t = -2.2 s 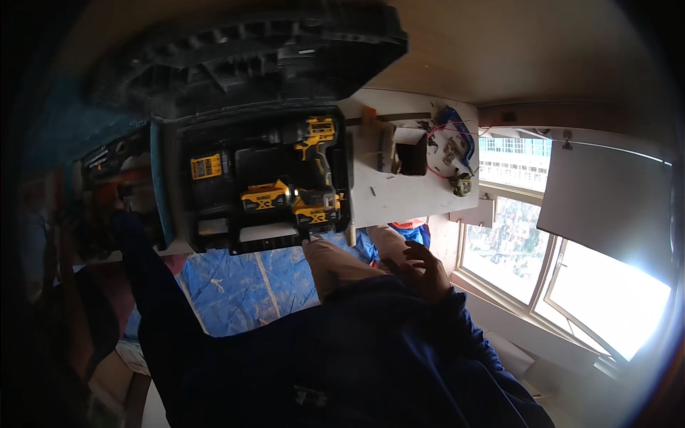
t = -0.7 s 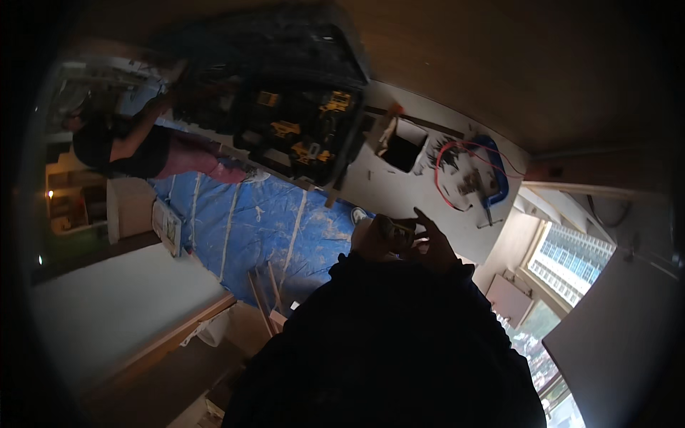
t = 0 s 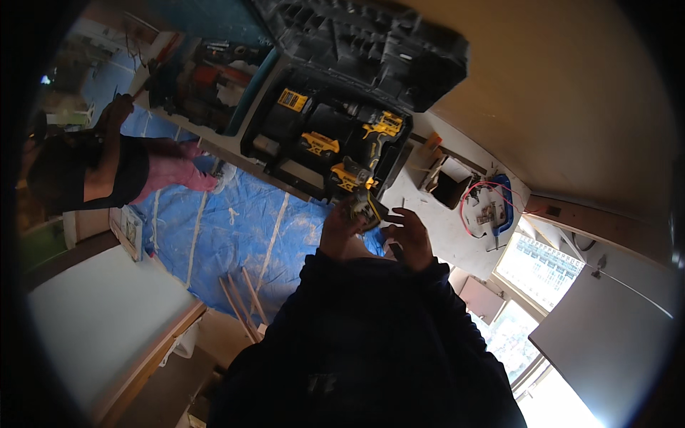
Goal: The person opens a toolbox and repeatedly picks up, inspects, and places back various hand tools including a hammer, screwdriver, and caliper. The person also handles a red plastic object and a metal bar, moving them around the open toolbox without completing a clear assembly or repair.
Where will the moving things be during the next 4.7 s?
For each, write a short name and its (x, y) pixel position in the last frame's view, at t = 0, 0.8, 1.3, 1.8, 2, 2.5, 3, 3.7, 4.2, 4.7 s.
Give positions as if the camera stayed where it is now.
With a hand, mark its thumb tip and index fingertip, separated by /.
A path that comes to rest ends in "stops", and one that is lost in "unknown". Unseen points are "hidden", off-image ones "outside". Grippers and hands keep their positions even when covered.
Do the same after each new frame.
yellow and black tape measure: (364, 211) (256, 144) (235, 118) (240, 100) hidden hidden hidden hidden (231, 99) (231, 99)
small yellow and orange box: (432, 141) (432, 141) (432, 141) (432, 141) (432, 141) (432, 141) (427, 134) (421, 155) (307, 138) (311, 108)
open white cardboard box: (448, 180) (448, 180) (448, 180) (448, 180) (448, 180) (448, 180) (458, 214) (451, 206) stops
left hand: (359, 217)/(353, 198) (259, 152)/(249, 140) (235, 125)/(227, 118) (236, 105)/(229, 97) (232, 104)/(226, 94) (259, 107)/(252, 93) (424, 169)/(435, 136) (427, 172)/(414, 137) (297, 156)/(303, 117) (308, 125)/(309, 95)
right hand: (390, 230)/(393, 210) (402, 224)/(405, 212) (404, 231)/(408, 218) (408, 242)/(415, 233) (406, 249)/(415, 238) (432, 216)/(448, 202) (446, 239)/(450, 232) (440, 229)/(440, 228) (435, 230)/(444, 222) (420, 229)/(432, 215)

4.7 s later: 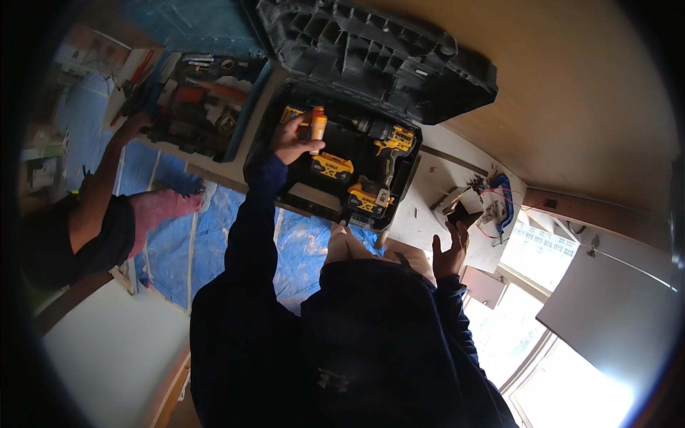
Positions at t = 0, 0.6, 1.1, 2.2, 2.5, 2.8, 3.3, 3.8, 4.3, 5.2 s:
small yellow and orange box: (318, 126) (280, 142) (279, 152) (331, 140) (331, 139) (327, 140) (339, 137) stops
open white cardboard box: (458, 209) (458, 209) (458, 209) (458, 209) (458, 209) (458, 209) (458, 209) (458, 210) (436, 210) (438, 216)
looped red wire: (483, 209) (483, 209) (483, 209) (483, 209) (483, 209) (483, 209) (483, 209) (483, 209) (483, 195) (512, 212)
left hand: (318, 146)/(314, 112) (286, 155)/(278, 126) (293, 168)/(277, 139) (320, 148)/(340, 131) (315, 145)/(327, 130) (314, 147)/(318, 136) (324, 153)/(313, 140) (459, 236)/(458, 207) (436, 229)/(438, 197) (473, 228)/(475, 214)
right hand: (437, 238)/(448, 224) (434, 242)/(444, 231) (430, 240)/(439, 229) (433, 257)/(443, 246) (438, 263)/(448, 253) (443, 255)/(452, 244) (472, 255)/(479, 245) (485, 238)/(492, 231) (464, 222)/(469, 211) (504, 216)/(504, 212)

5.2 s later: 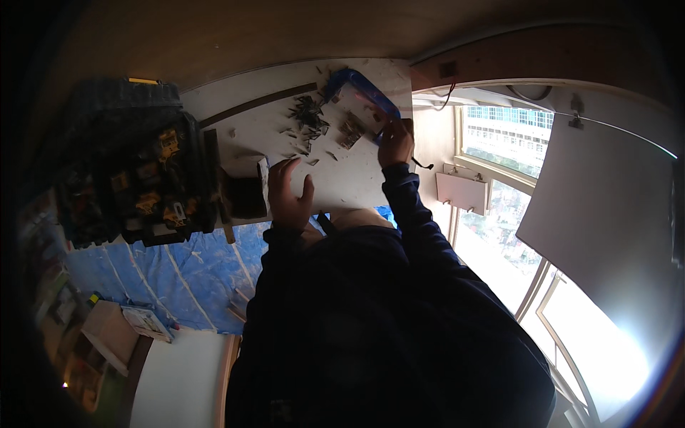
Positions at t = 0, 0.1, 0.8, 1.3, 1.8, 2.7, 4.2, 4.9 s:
looped red wire: (377, 116) (378, 113) (379, 91) (379, 91) hidden hidden hidden hidden
long-bladed pull saw: (214, 171) (214, 171) (214, 171) (230, 163) (217, 213) (132, 250) (117, 283) (122, 282)
left hand: (308, 175)/(299, 156) (321, 147)/(313, 126) (340, 103)/(332, 82) (243, 213)/(239, 217) (242, 274)/(246, 268) (121, 280)/(119, 275) (91, 209)/(91, 200) (99, 210)/(90, 193)
right hand: (387, 122)/(386, 114) (398, 109)/(397, 104) (384, 127)/(387, 109) (268, 212)/(260, 201) (226, 249)/(229, 244) (157, 294)/(159, 287) (135, 318)/(142, 318) (139, 317)/(147, 315)

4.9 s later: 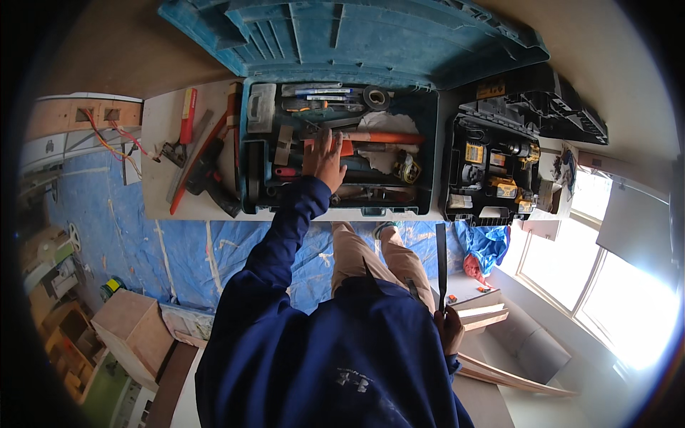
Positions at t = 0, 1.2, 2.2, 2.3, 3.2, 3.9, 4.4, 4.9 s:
long-bladed pull saw: (442, 265) (438, 257) (426, 244) (425, 243) (273, 261) (415, 242) (404, 242) (406, 245)
red-handled tool with taped cover: (233, 116) (233, 116) (247, 128) (245, 128) (195, 223) (200, 234) (221, 132) (232, 123)
black ribbed blade sheath: hidden hidden hidden hidden hidden (241, 161) (241, 161) (254, 140)
left hand: (345, 165)/(339, 132) (228, 166)/(219, 161) (248, 154)/(244, 147) (248, 154)/(244, 148) (235, 246)/(241, 224) (230, 255)/(221, 242) (231, 150)/(223, 138) (248, 152)/(252, 146)
right hand: (437, 312)/(443, 307) (442, 302)/(448, 295) (438, 296)/(441, 294) (437, 296)/(441, 294) (361, 316)/(348, 294) (428, 294)/(436, 273) (420, 299)/(430, 277) (420, 304)/(432, 283)

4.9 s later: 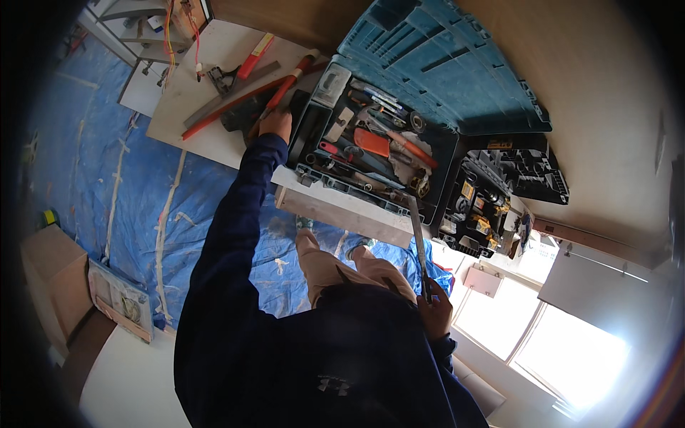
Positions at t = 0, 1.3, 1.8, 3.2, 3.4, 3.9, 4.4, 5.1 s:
long-bladed pull saw: (418, 239) (404, 227) (424, 243) (417, 127) stops
red-handled tool with taped cover: (287, 86) (326, 101) (326, 101) (255, 101) (238, 152) (245, 219) (192, 198) (137, 176)
black ribbed blade sheath: (295, 111) (352, 153) (405, 193) (379, 99) stops
left hand: (282, 120)/(285, 117) (342, 127)/(364, 134) (409, 179)/(425, 187) (256, 137)/(245, 134) (244, 197)/(249, 198) (267, 258)/(268, 257) (204, 236)/(211, 236) (141, 205)/(149, 207)
right hand: (419, 297)/(429, 279) (440, 300)/(446, 280) (439, 277)/(447, 259) (408, 172)/(416, 155) (394, 210)/(399, 194) (379, 232)/(382, 217) (261, 163)/(260, 148) (206, 85)/(221, 70)

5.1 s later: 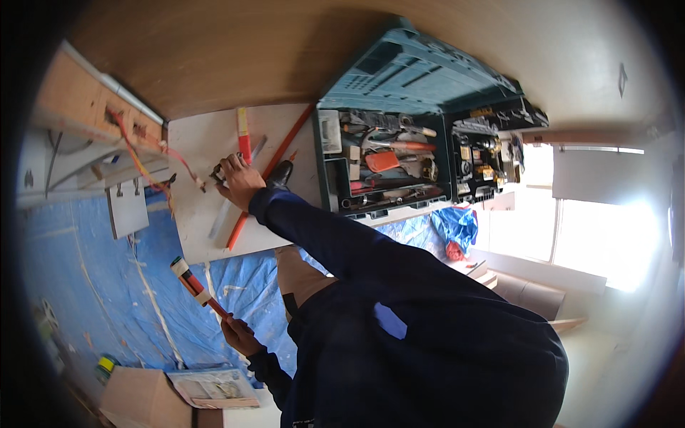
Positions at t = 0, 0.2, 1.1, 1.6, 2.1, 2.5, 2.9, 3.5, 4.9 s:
red-handled tool with taped cover: (203, 297) (198, 288) (286, 262) (304, 249) (304, 251) (274, 208) (256, 185) (317, 180) (317, 180)
metal combination square: (223, 175) (230, 173) (409, 129) stops
short saw with orange cover: (382, 162) (382, 162) (382, 162) (382, 162) (382, 162) (379, 161) (400, 163) (391, 163) (412, 181)
left hand: (227, 318)/(231, 313) (222, 311)/(227, 307) (306, 288)/(307, 286) (321, 279)/(321, 276) (319, 281)/(319, 278) (288, 243)/(276, 240) (264, 221)/(251, 213) (352, 140)/(368, 135) (379, 166)/(390, 155)
right hand: (217, 188)/(222, 167) (222, 182)/(236, 157) (400, 131)/(411, 130) (395, 128)/(406, 121) (400, 155)/(400, 144) (398, 164)/(394, 156) (411, 167)/(408, 155) (418, 201)/(416, 186) (431, 208)/(428, 177)

